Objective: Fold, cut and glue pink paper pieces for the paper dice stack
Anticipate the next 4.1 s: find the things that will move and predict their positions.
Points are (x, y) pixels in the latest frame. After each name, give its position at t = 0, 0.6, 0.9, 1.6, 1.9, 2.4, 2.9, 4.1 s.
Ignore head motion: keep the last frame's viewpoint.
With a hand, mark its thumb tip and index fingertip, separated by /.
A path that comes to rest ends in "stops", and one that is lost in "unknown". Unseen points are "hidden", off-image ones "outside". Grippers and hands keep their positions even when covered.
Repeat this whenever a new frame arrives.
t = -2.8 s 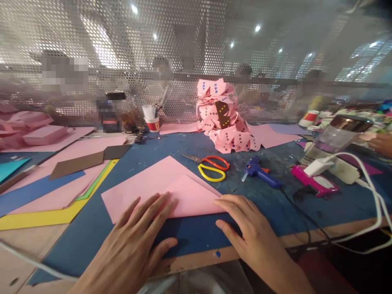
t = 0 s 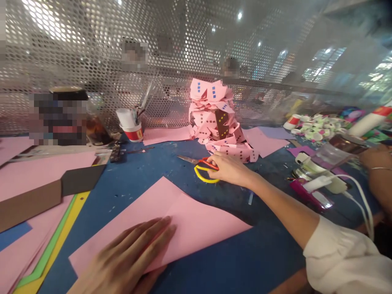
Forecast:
folded pink paper sheet: (161, 222) (158, 228) (163, 235) (154, 218) (151, 214) (144, 211) (143, 210) (142, 208)
left hand: (161, 261)/(174, 230) (164, 278)/(173, 228) (144, 247)/(158, 207) (128, 217)/(149, 195) (129, 239)/(148, 211) (162, 265)/(172, 222) (160, 244)/(173, 216) (154, 242)/(175, 218)
right hand: (209, 171)/(210, 166) (201, 232)/(195, 201) (205, 224)/(192, 203) (197, 210)/(190, 193) (197, 208)/(189, 193) (201, 206)/(194, 195) (198, 226)/(191, 208) (199, 220)/(191, 205)

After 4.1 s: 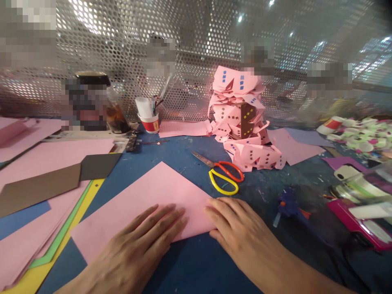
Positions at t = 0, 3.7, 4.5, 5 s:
left hand: (162, 245)/(187, 222) (169, 251)/(188, 227) (171, 253)/(190, 229) (163, 248)/(187, 235)
right hand: (213, 229)/(204, 210) (250, 215)/(246, 219) (210, 246)/(198, 241) (207, 249)/(197, 246)

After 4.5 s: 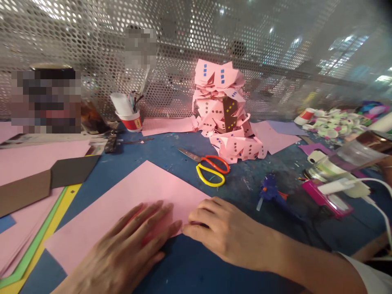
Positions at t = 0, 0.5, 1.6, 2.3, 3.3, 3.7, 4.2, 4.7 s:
left hand: (160, 249)/(178, 223) (151, 245)/(175, 229) (155, 255)/(175, 237) (154, 246)/(175, 234) (154, 251)/(177, 237) (157, 251)/(178, 236) (154, 250)/(176, 237) (152, 249)/(175, 237)
right hand: (198, 236)/(187, 234) (196, 240)/(186, 239) (196, 240)/(191, 240) (199, 237)/(193, 238) (196, 225)/(199, 224) (209, 221)/(206, 218) (226, 214)/(223, 212) (235, 209)/(229, 211)

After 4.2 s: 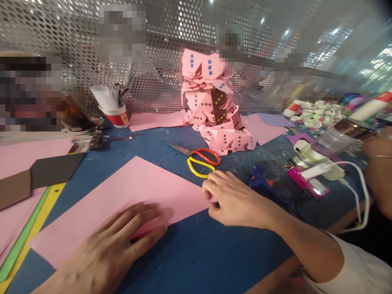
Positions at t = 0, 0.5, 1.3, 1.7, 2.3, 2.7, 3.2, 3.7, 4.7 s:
left hand: (146, 240)/(167, 227) (144, 239)/(167, 227) (148, 238)/(171, 226) (148, 236)/(172, 224) (141, 242)/(162, 231) (135, 244)/(156, 235) (116, 252)/(140, 240) (96, 261)/(124, 249) (112, 244)/(121, 231)
right hand: (216, 203)/(213, 201) (224, 197)/(219, 199) (203, 204)/(195, 212) (195, 210)/(190, 214) (196, 212)/(190, 214) stops

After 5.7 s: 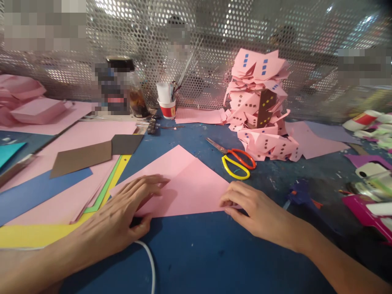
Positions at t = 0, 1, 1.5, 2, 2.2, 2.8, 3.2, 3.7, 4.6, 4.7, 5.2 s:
left hand: (147, 212)/(166, 191) (133, 213)/(161, 191) (125, 214)/(156, 190) (134, 210)/(156, 196) (145, 212)/(160, 210) (172, 207)/(182, 203) (189, 206)/(194, 191) (189, 208)/(202, 191) (187, 210)/(201, 192) stops
right hand: (229, 207)/(223, 209) (229, 206)/(223, 209) (228, 206)/(223, 209) (228, 207)/(223, 209) (224, 206)/(223, 208) (219, 205)/(222, 205) (223, 207)/(223, 205) (237, 206)/(229, 202) (254, 204)/(237, 199) (256, 203)/(238, 198) (248, 194)/(236, 194)

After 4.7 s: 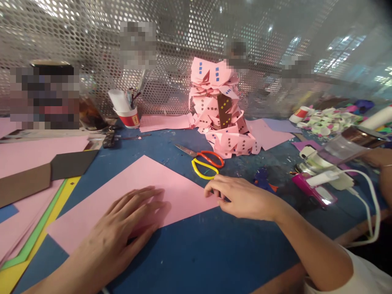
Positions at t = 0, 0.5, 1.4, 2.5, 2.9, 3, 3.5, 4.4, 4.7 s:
left hand: (156, 226)/(169, 202) (156, 226)/(170, 204) (156, 222)/(172, 206) (153, 231)/(173, 226) (150, 229)/(176, 224) (150, 230)/(175, 224) (151, 229)/(175, 225) (150, 230)/(177, 224) (150, 229)/(178, 222)
right hand: (225, 200)/(208, 198) (217, 193)/(206, 195) (191, 210)/(187, 204) (191, 216)/(178, 222) (192, 217)/(180, 224) (192, 218)/(182, 224) (187, 216)/(186, 217) (197, 212)/(190, 209) (205, 209)/(195, 204)

